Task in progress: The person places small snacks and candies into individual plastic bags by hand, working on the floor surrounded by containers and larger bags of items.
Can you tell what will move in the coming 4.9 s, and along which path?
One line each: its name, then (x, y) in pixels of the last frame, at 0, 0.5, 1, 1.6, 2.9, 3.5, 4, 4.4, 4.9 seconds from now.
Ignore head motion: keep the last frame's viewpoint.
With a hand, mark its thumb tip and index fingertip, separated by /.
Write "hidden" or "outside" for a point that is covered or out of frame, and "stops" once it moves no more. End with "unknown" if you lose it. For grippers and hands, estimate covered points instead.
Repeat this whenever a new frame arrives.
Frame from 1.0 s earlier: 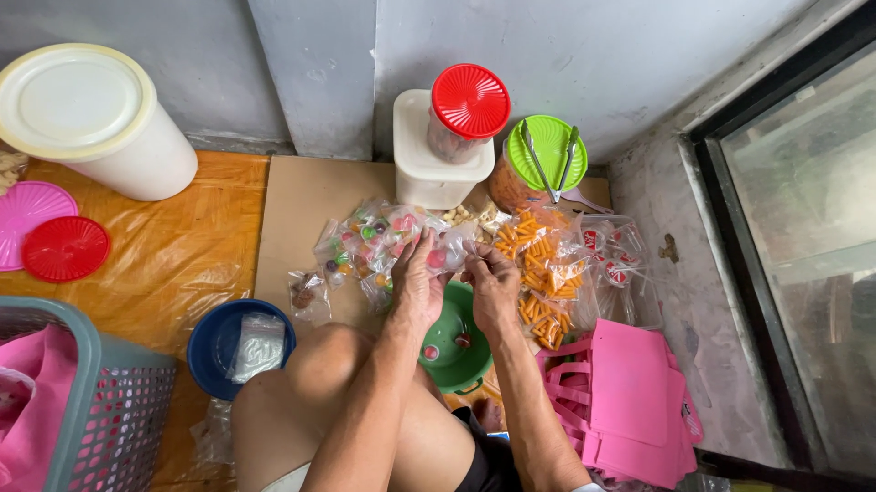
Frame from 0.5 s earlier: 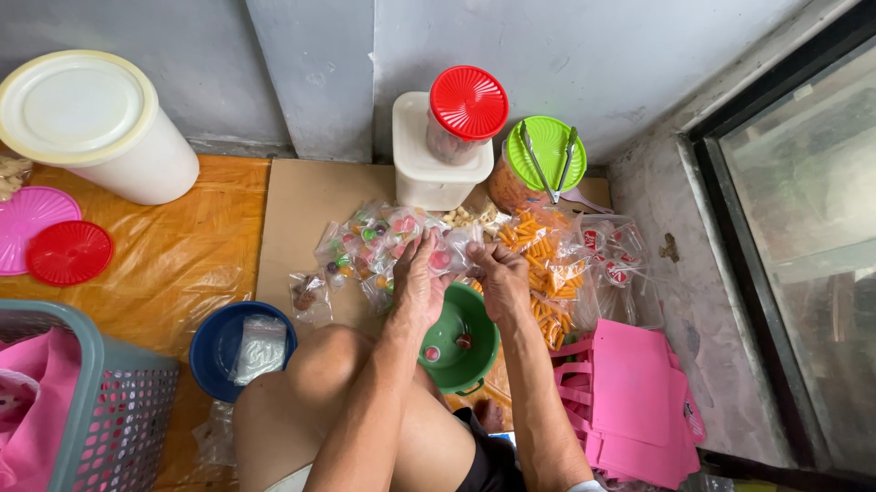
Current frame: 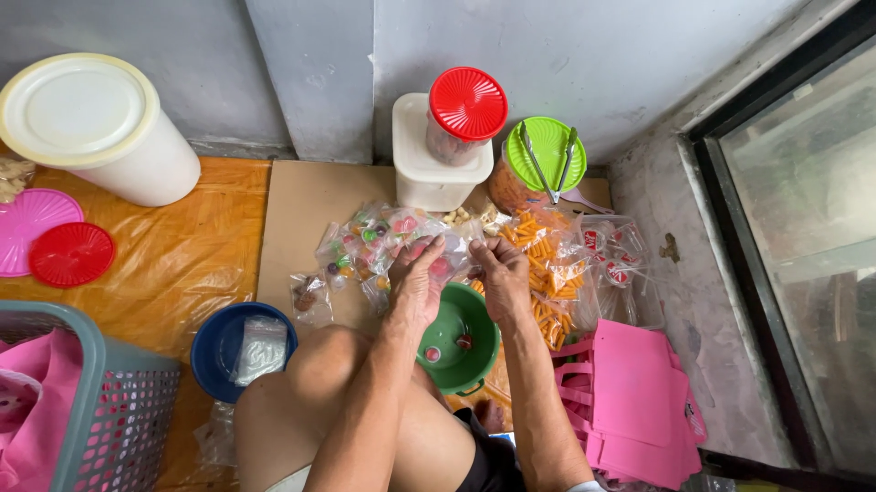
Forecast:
small clear plastic bag of pink jelly candies: (448, 260) (465, 273) (470, 274) (469, 271) (480, 271) (474, 279) (474, 274) (483, 271) (475, 283)
left hand: (441, 237)/(428, 238) (471, 244)/(470, 248) (469, 249)/(465, 248) (485, 259)/(467, 239) (465, 250)/(442, 237) (474, 261)/(458, 248) (468, 253)/(453, 237) (475, 257)/(455, 242) (472, 262)/(459, 250)
right hand: (471, 243)/(474, 250) (485, 257)/(495, 248) (498, 253)/(510, 249) (491, 257)/(503, 253) (505, 257)/(524, 257) (480, 270)/(494, 256) (505, 263)/(522, 253) (514, 260)/(527, 249) (485, 269)/(502, 254)

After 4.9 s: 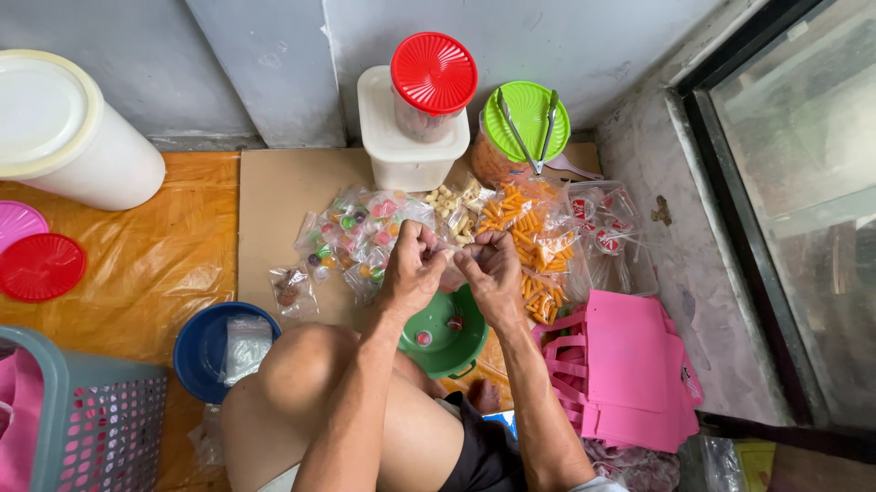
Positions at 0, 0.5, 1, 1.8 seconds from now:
small clear plastic bag of pink jelly candies: (450, 271) (444, 263) (439, 271) (430, 273)
left hand: (446, 249)/(430, 237) (435, 235)/(413, 230) (438, 234)/(414, 223) (423, 242)/(411, 240)
right hand: (460, 255)/(477, 238) (484, 248)/(503, 242) (468, 241)/(462, 255) (457, 252)/(442, 266)

